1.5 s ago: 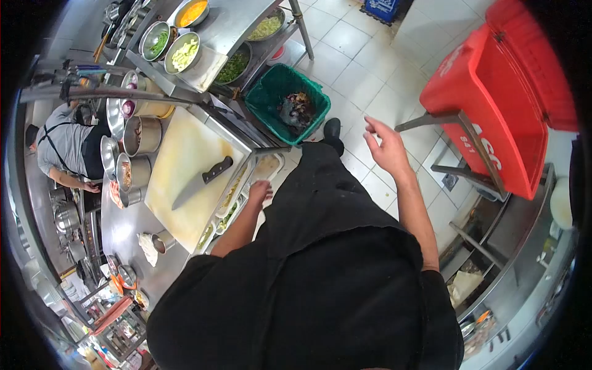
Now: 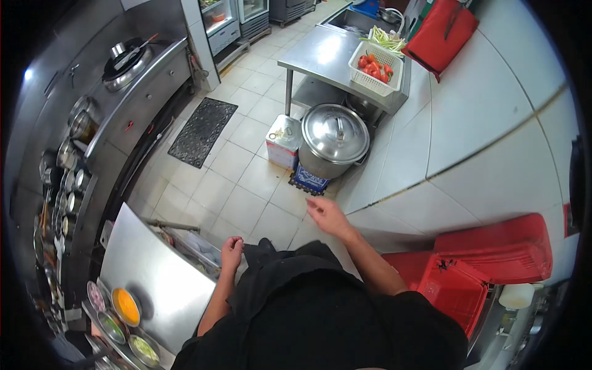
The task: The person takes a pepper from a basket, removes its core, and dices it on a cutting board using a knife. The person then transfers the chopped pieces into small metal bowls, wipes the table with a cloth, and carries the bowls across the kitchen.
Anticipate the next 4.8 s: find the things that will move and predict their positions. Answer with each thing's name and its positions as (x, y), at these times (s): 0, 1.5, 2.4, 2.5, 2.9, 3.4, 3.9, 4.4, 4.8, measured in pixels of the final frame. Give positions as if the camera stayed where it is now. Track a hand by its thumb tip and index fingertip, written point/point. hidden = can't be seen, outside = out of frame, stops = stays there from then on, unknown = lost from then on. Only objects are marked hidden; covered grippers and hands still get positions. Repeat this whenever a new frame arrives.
orange pepper: hidden (374, 73) (205, 202) (200, 230) (218, 309) outside outside outside outside
left hand: (240, 239)/(241, 238) (227, 192)/(225, 194) (220, 218)/(200, 215) (219, 239)/(198, 238) (227, 303)/(218, 308) outside outside outside outside
right hand: (309, 211)/(307, 199) (371, 63)/(373, 55) (200, 200)/(197, 191) (200, 231)/(193, 219) (209, 305)/(206, 304) (234, 353)/(235, 351) outside outside outside

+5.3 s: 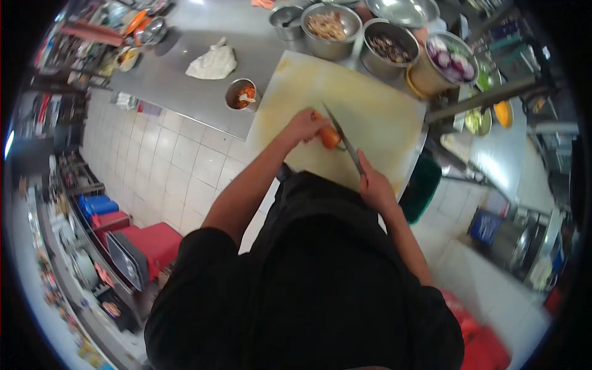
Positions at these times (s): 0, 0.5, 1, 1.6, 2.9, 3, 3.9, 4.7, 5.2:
orange pepper: (327, 133) (338, 125) (338, 123) (337, 124) (320, 125) (320, 125) (320, 125) (321, 134) (324, 140)
black-handled chef's knife: (348, 146) (349, 137) (347, 138) (339, 127) (371, 151) (371, 149) (372, 146) (345, 179) (354, 181)
small metal cup with chopped pepper: (242, 95) (242, 95) (242, 95) (242, 95) (243, 92) (246, 86) (291, 61) stops
left hand: (329, 123)/(321, 122) (333, 124)/(332, 114) (335, 124)/(332, 114) (333, 126)/(332, 115) (229, 97)/(229, 100) (233, 91)/(233, 94) (283, 75)/(281, 75) (318, 122)/(320, 119) (319, 127)/(320, 125)
right hand: (364, 177)/(361, 150) (352, 171)/(360, 145) (353, 178)/(359, 150) (342, 167)/(346, 135) (374, 181)/(382, 154) (374, 178)/(381, 151) (373, 176)/(380, 151) (353, 212)/(357, 189) (371, 216)/(370, 191)

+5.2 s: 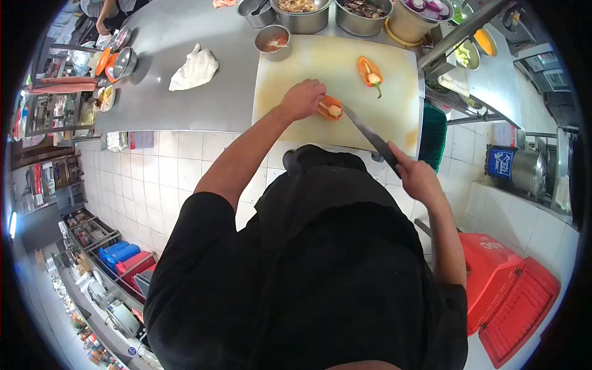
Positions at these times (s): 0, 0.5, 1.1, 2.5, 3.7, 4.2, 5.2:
orange pepper: (329, 108) (332, 108) (331, 107) (332, 107) (333, 104) (333, 104) (350, 115)
black-handled chef's knife: (373, 138) (380, 135) (371, 138) (376, 132) (385, 145) (451, 174) (438, 164)
pale pepper core: hidden hidden hidden (336, 106) (289, 72) (441, 102) hidden
left hand: (320, 97)/(320, 95) (322, 96)/(325, 93) (318, 99)/(327, 95) (321, 98)/(331, 95) (283, 70)/(286, 67) (428, 101)/(431, 92) (338, 111)/(335, 108)
right hand: (399, 168)/(391, 143) (408, 149)/(394, 131) (404, 175)/(397, 156) (399, 156)/(394, 143) (401, 179)/(403, 163) (440, 195)/(445, 186) (428, 194)/(432, 184)

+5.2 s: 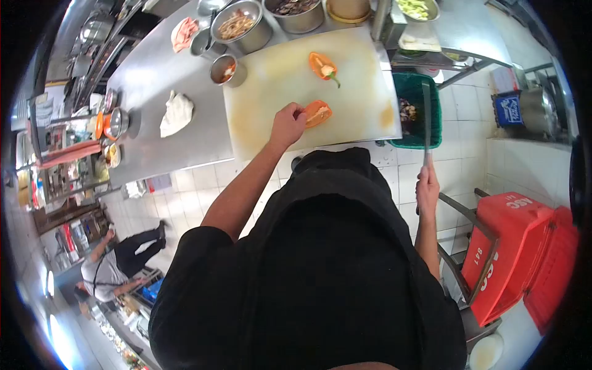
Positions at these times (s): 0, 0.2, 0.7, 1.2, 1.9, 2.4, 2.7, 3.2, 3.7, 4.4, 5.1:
orange pepper: (315, 114) (353, 95) (402, 98) (415, 100) (423, 95) (326, 96) (276, 110) (265, 109) stops
orange pepper half: (322, 66) (322, 66) (322, 66) (322, 66) (322, 66) (322, 66) (322, 66) (327, 67) (328, 75) (327, 82) (327, 87)
black-handled chef's knife: (427, 134) (391, 136) (415, 147) (432, 158) (429, 154) (408, 171) (423, 132) (363, 114) (366, 110) (374, 122) (368, 137)
left hand: (304, 114)/(301, 111) (342, 94)/(339, 93) (384, 92)/(382, 89) (396, 91)/(395, 88) (399, 88)/(400, 85) (310, 90)/(308, 88) (268, 97)/(266, 91) (319, 63)/(325, 55) (317, 72)/(323, 64) (316, 79)/(323, 69) (317, 84)/(324, 76)
right hand: (424, 169)/(426, 157) (403, 184)/(406, 169) (414, 188)/(421, 175) (433, 184)/(423, 187) (436, 179)/(427, 187) (413, 177)/(405, 183) (420, 158)/(417, 163) (380, 145)/(378, 121) (392, 146)/(382, 120) (394, 136)/(384, 115) (386, 155)/(376, 133)

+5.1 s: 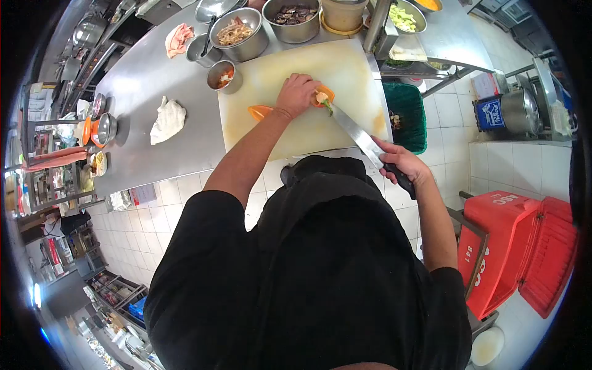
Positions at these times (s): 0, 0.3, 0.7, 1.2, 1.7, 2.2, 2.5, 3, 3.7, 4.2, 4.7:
orange pepper half: (322, 95) (322, 98) (321, 101) (321, 100) (321, 101) (317, 97) (317, 97) (317, 97) (304, 93) (294, 108) (296, 106)
black-handled chef's knife: (363, 142) (357, 144) (377, 142) (351, 137) (364, 135) (361, 134) (364, 135) (443, 151) (367, 132) (433, 161) (356, 133)
pepper core with green stem: hidden hidden hidden hidden hidden (307, 79) (271, 54) (422, 102) hidden hidden hidden
left hand: (312, 92)/(319, 84) (311, 94)/(318, 86) (309, 98)/(315, 90) (310, 98)/(316, 89) (312, 98)/(314, 85) (305, 86)/(301, 81) (273, 57)/(270, 54) (383, 79)/(383, 64) (291, 96)/(288, 92) (286, 101)/(287, 92) (288, 117)/(295, 110)
right hand: (380, 157)/(369, 138) (375, 157)/(365, 141) (397, 179)/(395, 154) (384, 170)/(370, 149) (382, 160)/(376, 144) (382, 161)/(376, 145) (381, 162)/(378, 145) (436, 173)/(435, 169) (376, 170)/(376, 159) (422, 172)/(428, 173) (362, 164)/(365, 159)

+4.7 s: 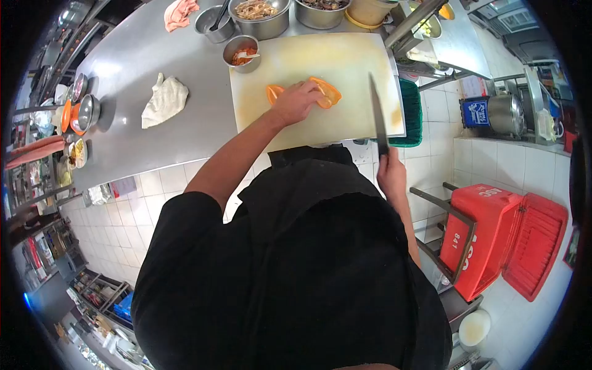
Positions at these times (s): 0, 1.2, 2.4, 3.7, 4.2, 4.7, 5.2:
orange pepper half: (326, 92) (312, 105) (315, 103) (314, 101) (316, 99) (318, 101) (324, 102)
black-handled chef's knife: (379, 125) (377, 117) (331, 129) (348, 137) (426, 151) (423, 133) (422, 138)
left hand: (312, 104)/(320, 97) (296, 114)/(303, 111) (300, 112)/(306, 108) (304, 103)/(306, 97) (298, 104)/(302, 93) (302, 108)/(306, 103) (307, 110)/(310, 107)
right hand: (384, 156)/(387, 150) (387, 153)/(392, 130) (348, 161)/(346, 141) (371, 147)/(359, 140) (425, 165)/(425, 165) (410, 160)/(421, 146) (409, 156)/(412, 148)

